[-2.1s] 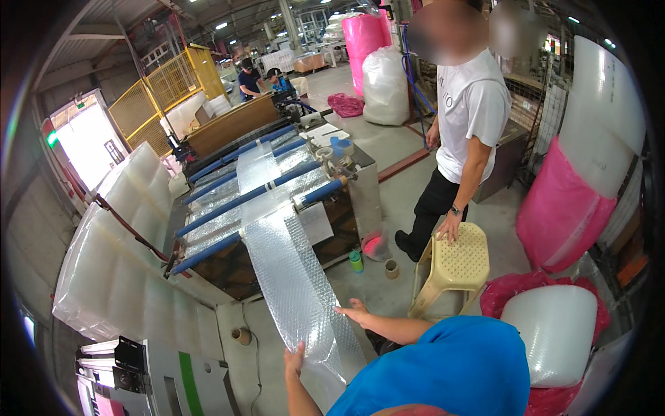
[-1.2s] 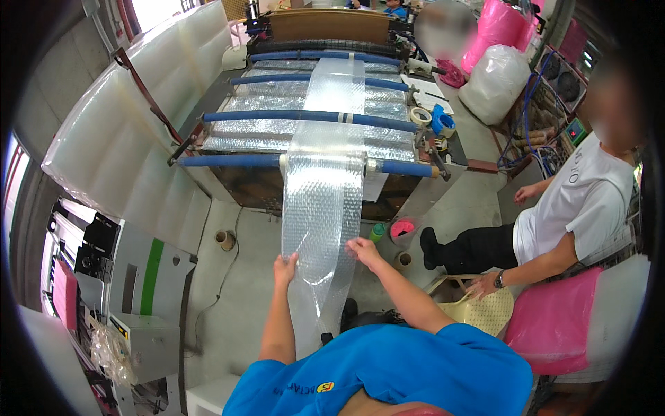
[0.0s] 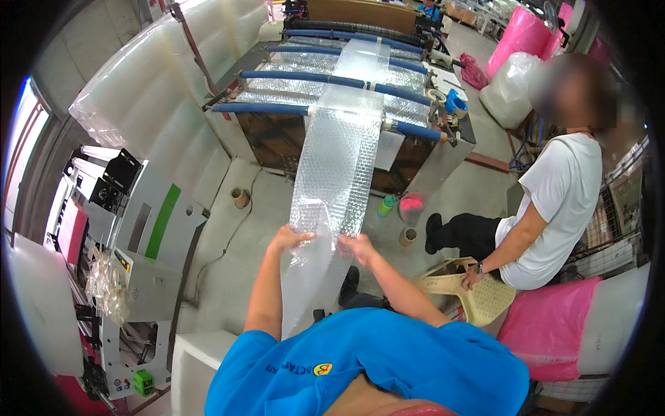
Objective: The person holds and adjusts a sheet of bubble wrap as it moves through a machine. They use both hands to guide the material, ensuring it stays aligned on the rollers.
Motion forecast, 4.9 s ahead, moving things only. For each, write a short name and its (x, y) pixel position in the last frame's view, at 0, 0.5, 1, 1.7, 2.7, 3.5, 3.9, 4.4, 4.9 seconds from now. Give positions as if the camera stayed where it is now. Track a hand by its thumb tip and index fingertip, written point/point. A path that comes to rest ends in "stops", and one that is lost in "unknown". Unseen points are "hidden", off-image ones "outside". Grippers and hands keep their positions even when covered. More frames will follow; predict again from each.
long clear bubble wrap strip: (336, 172) (333, 182) (336, 180) (338, 165) (328, 186) (332, 180) (335, 177) (334, 175) (337, 152)
left hand: (313, 234)/(301, 231) (309, 263)/(290, 262) (282, 268)/(283, 273) (288, 219)/(289, 231) (271, 233)/(265, 241) (287, 242)/(281, 248) (294, 247)/(287, 255) (300, 232)/(292, 239) (307, 178)/(298, 183)
right hand: (344, 234)/(343, 235) (340, 258)/(341, 251) (347, 260)/(349, 257) (358, 210)/(358, 209) (343, 245)/(340, 249) (344, 252)/(342, 254) (342, 259)/(341, 261) (346, 245)/(346, 246) (362, 188)/(370, 182)

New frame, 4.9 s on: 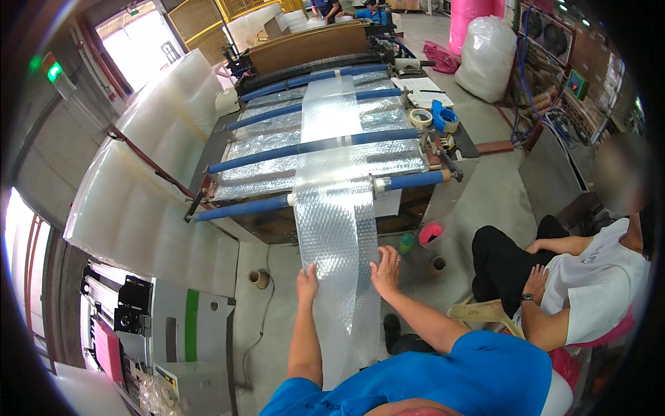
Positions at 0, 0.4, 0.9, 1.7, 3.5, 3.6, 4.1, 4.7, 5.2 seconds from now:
long clear bubble wrap strip: (336, 229) (336, 245) (342, 266) (342, 275) (338, 250) (339, 250) (338, 251) (331, 239) (328, 244)
left hand: (313, 266)/(307, 270) (318, 309)/(326, 310) (328, 348)/(322, 341) (319, 348)/(310, 347) (320, 295)/(311, 299) (319, 298)/(310, 301) (314, 300)/(296, 300) (308, 298)/(309, 304) (312, 303)/(313, 309)
right hand: (373, 262)/(380, 254) (327, 326)/(323, 322) (330, 363)/(328, 359) (375, 328)/(374, 329) (415, 334)/(400, 342) (427, 339)/(411, 348) (406, 346)/(389, 360) (412, 328)/(395, 343) (459, 322)/(443, 335)

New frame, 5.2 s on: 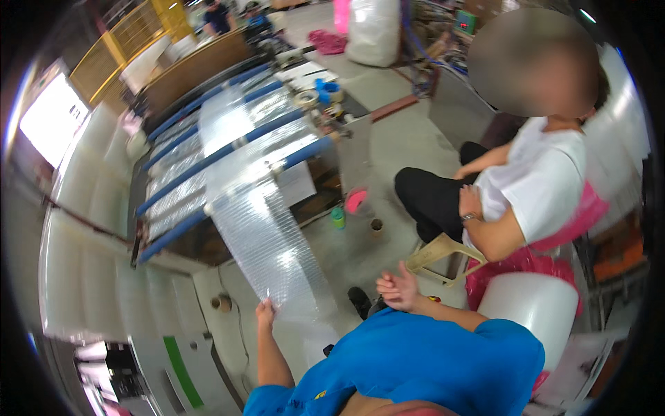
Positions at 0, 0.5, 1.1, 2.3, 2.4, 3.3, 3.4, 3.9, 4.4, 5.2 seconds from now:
long clear bubble wrap strip: (262, 239) (263, 223) (264, 215) (273, 257) (273, 255) (276, 241) (276, 236) (270, 223) (270, 241) (268, 249)
left hand: (268, 299)/(272, 304) (251, 259)/(254, 262) (259, 253)/(261, 259) (314, 336)/(296, 330) (314, 338)/(298, 332) (298, 323)/(292, 324) (294, 312)/(288, 315) (275, 277)/(269, 279) (286, 302)/(272, 307) (291, 332)/(273, 337)
right hand: (404, 262)/(391, 278) (290, 220)/(295, 218) (284, 217)/(280, 221) (305, 325)/(297, 335) (305, 328)/(299, 339) (324, 274)/(324, 276) (319, 262)/(319, 265) (302, 224)/(302, 224) (406, 271)/(381, 288) (429, 291)/(412, 305)

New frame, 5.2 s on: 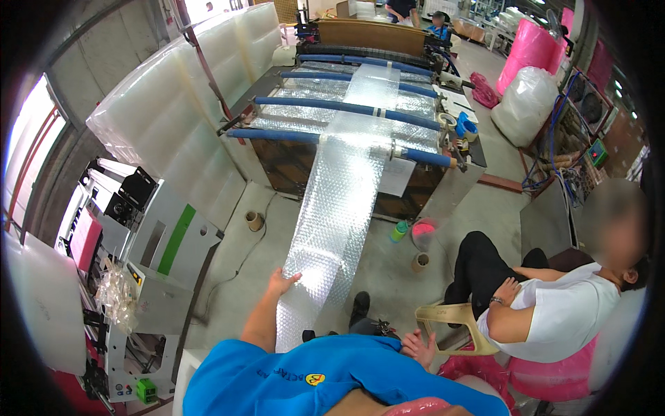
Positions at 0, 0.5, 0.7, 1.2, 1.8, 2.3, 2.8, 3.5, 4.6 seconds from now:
long clear bubble wrap strip: (338, 203) (343, 201) (343, 200) (346, 192) (346, 195) (338, 205) (337, 213) (348, 200) (351, 180)
left hand: (300, 277)/(280, 270) (305, 275)/(287, 270) (305, 282)/(289, 277) (317, 243)/(306, 245) (321, 265)/(312, 260) (279, 272)/(276, 274) (280, 260)/(277, 262) (306, 274)/(301, 281) (314, 206)/(310, 217)
right hand: (433, 326)/(414, 325) (361, 256)/(367, 256) (350, 273)/(352, 275) (365, 232)/(364, 236) (354, 254)/(353, 254) (348, 273)/(345, 279) (357, 264)/(354, 271) (356, 283)/(359, 283) (374, 210)/(370, 212)

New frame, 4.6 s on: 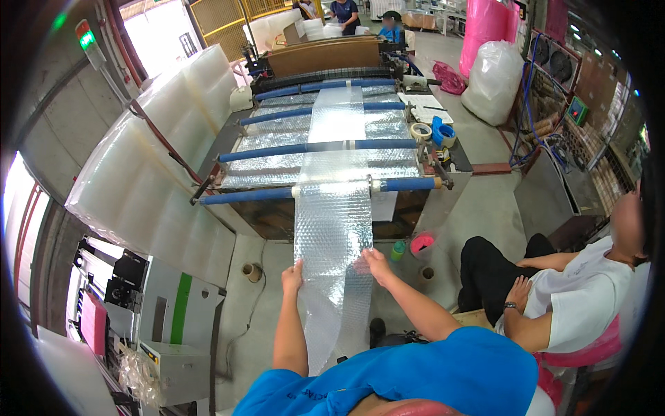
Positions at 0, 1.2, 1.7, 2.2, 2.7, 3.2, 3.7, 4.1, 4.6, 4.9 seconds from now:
long clear bubble wrap strip: (334, 227) (331, 274) (333, 265) (337, 248) (333, 232) (336, 239) (329, 259) (330, 263) (334, 249) (337, 245)
left hand: (303, 262)/(302, 272) (315, 349)/(297, 343) (311, 346)/(303, 339) (321, 326)/(309, 325) (316, 274)/(305, 275) (325, 305)/(313, 300) (304, 323)/(292, 319) (303, 321)/(296, 318) (311, 319)/(303, 320) (316, 319)/(308, 324)
right hand: (365, 253)/(361, 255) (357, 335)/(360, 338) (358, 334)/(362, 334) (361, 336)/(364, 337) (359, 281)/(361, 283) (356, 296)/(356, 296) (355, 319)/(355, 325) (358, 315)/(359, 322) stops

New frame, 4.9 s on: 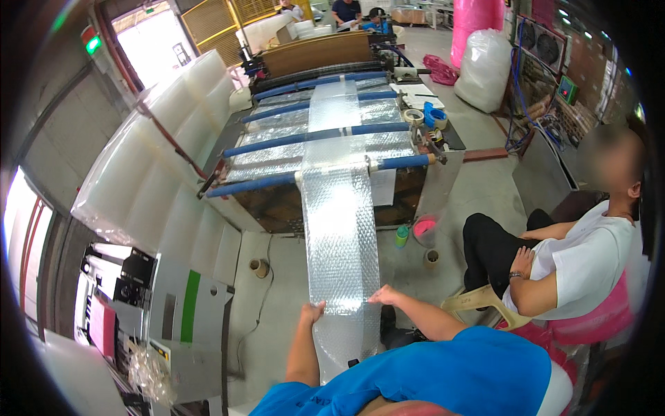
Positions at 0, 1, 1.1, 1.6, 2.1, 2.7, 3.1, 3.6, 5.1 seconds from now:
long clear bubble wrap strip: (341, 229) (336, 210) (336, 208) (340, 229) (334, 251) (335, 246) (341, 236) (335, 221) (332, 253)
left hand: (324, 302)/(317, 309) (317, 234)/(312, 239) (317, 238)/(312, 241) (331, 304)/(315, 305) (314, 308)/(306, 304) (320, 312)/(315, 306) (324, 311)/(317, 312) (319, 281)/(310, 284) (306, 313)/(297, 311)
right hand: (368, 301)/(370, 299) (364, 229)/(365, 231) (363, 231)/(364, 233) (366, 301)/(368, 303) (371, 296)/(372, 299) (358, 302)/(361, 303) (360, 309)/(366, 311) (355, 284)/(361, 283) (354, 303)/(355, 303)

